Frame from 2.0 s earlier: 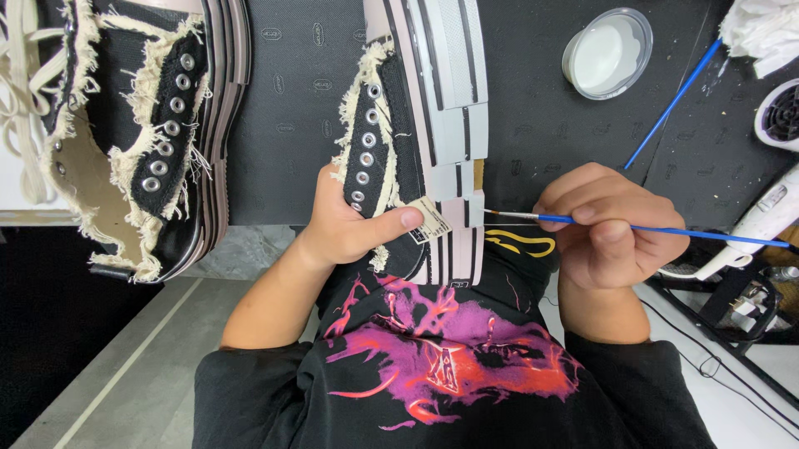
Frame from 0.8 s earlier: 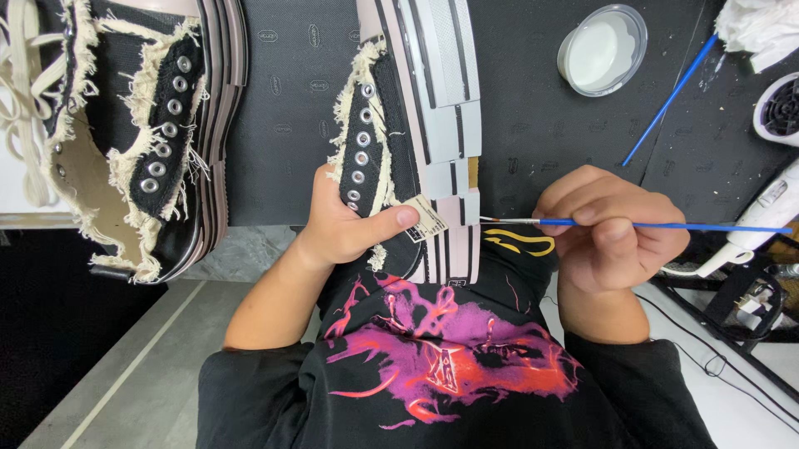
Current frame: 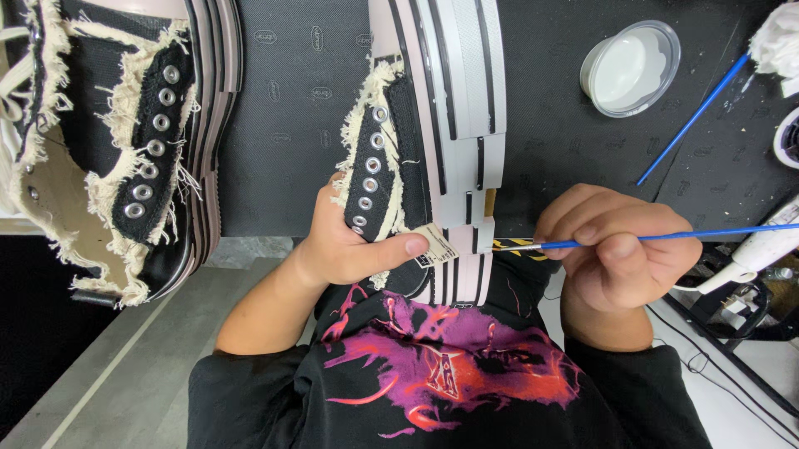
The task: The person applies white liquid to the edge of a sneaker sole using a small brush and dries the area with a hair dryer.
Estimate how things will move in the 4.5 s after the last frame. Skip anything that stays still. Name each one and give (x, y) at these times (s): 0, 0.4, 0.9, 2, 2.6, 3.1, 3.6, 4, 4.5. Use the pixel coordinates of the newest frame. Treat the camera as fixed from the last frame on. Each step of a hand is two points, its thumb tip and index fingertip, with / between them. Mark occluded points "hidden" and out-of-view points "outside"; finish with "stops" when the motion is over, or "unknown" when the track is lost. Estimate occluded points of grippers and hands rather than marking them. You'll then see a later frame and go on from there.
blue-handled small paintbrush: (649, 238) (640, 240) (644, 228) (655, 233) (655, 230) (652, 221) (661, 230) (764, 269) outside
black frayed sneaker with striped platform sole: (424, 155) (423, 156) (422, 153) (419, 153) (417, 153) (415, 153) (415, 152) (411, 150) (400, 155)
right hand: (627, 240)/(591, 236) (624, 239)/(588, 238) (621, 231)/(586, 228) (643, 235)/(603, 232) (641, 235)/(604, 233) (642, 223)/(608, 222) (643, 226)/(609, 225) (662, 216)/(624, 207) (661, 212)/(620, 207)

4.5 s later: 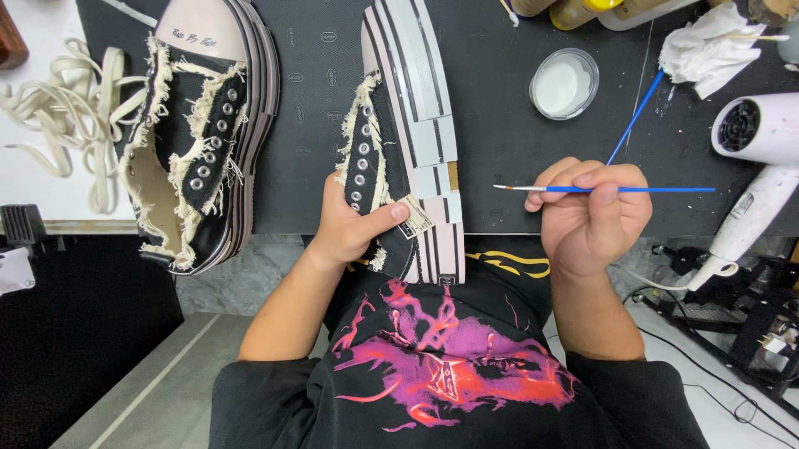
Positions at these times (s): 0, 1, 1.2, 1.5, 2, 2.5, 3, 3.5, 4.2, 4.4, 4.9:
blue-handled small paintbrush: (604, 190) (719, 125) (732, 115) (748, 105) (727, 101) stops
pink and white hair dryer: (772, 147) (772, 147) (772, 147) (772, 147) outside outside (733, 277) (629, 195) (537, 168) (540, 161) (518, 179)
black frayed sneaker with striped platform sole: (403, 150) (410, 143) (415, 142) (418, 144) (412, 152) (378, 159) (366, 149) (362, 146) stops
left hand: (403, 207)/(405, 165) (404, 190)/(403, 140) (406, 188)/(408, 141) (407, 186)/(409, 139) (407, 191)/(412, 148) (381, 192)/(384, 144) (365, 186)/(365, 139) (363, 186)/(362, 137) (364, 191)/(365, 144) stops
right hand: (610, 184)/(581, 187) (679, 132)/(703, 76) (686, 126)/(711, 65) (698, 126)/(711, 60) (747, 203)/outside (778, 268)/outside (713, 249)/outside (634, 217)/(709, 204) (596, 182)/(637, 158) (602, 181)/(641, 156) (585, 188)/(613, 166)

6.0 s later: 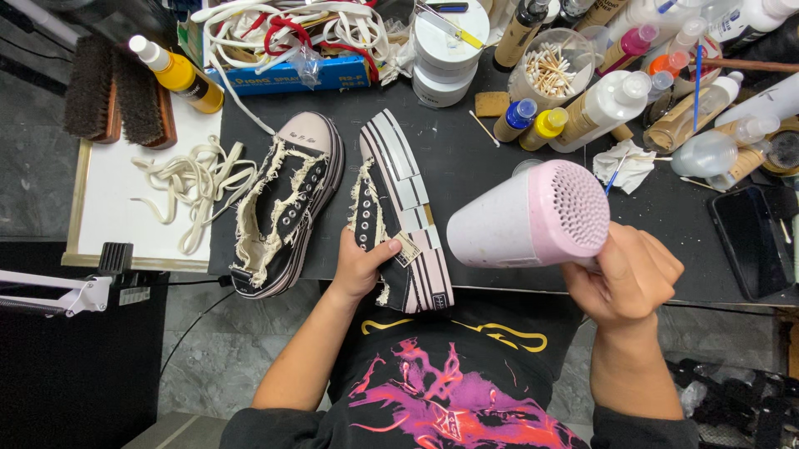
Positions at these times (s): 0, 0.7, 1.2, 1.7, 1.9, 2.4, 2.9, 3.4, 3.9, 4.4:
pink and white hair dryer: (534, 220) (541, 226) (520, 223) (506, 230) (517, 222) (470, 215) (461, 233) (464, 236) (467, 242) (462, 245)
right hand: (570, 236)/(589, 221) (569, 238)/(592, 224) (562, 234)/(574, 222) (554, 239)/(563, 229) (561, 238)/(566, 226) (530, 216)/(515, 211) (515, 229)/(507, 225) (524, 230)/(513, 228) (523, 233)/(517, 233) (517, 235)/(512, 233)

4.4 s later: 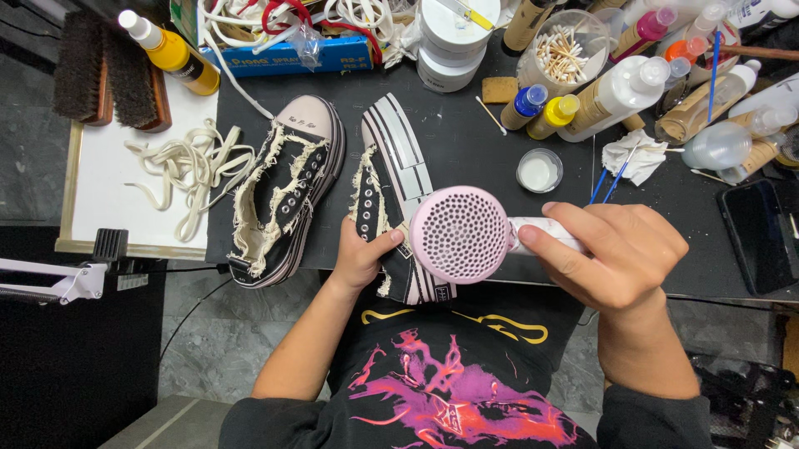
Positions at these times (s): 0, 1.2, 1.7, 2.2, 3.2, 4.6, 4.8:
pink and white hair dryer: (469, 234) (526, 198) (497, 220) (490, 216) (481, 217) (504, 222) (507, 213)
left hand: (398, 232)/(399, 200) (397, 233)/(398, 203) (398, 233)/(399, 204) (396, 232)/(398, 204) (389, 229)/(393, 199) (389, 225)/(376, 190) (375, 215)/(362, 190)
right hand: (527, 226)/(524, 223) (589, 207)/(585, 191) (556, 217)/(560, 199) (553, 212)/(555, 199) (538, 213)/(541, 195) (553, 230)/(567, 207) (554, 231)/(567, 206)

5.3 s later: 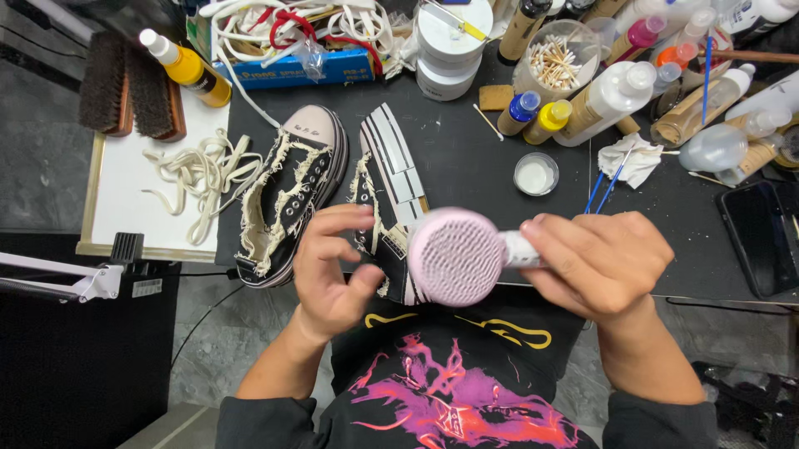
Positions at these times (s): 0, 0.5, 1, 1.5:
pink and white hair dryer: (463, 254) (478, 255) (500, 237) (510, 232)
left hand: (388, 277)/(360, 241) (485, 307)/(470, 188) (446, 276)/(434, 174) (355, 207)/(358, 197)
right hand: (526, 253)/(533, 227) (536, 261)/(546, 215) (568, 238)/(585, 198) (577, 227)/(589, 196)

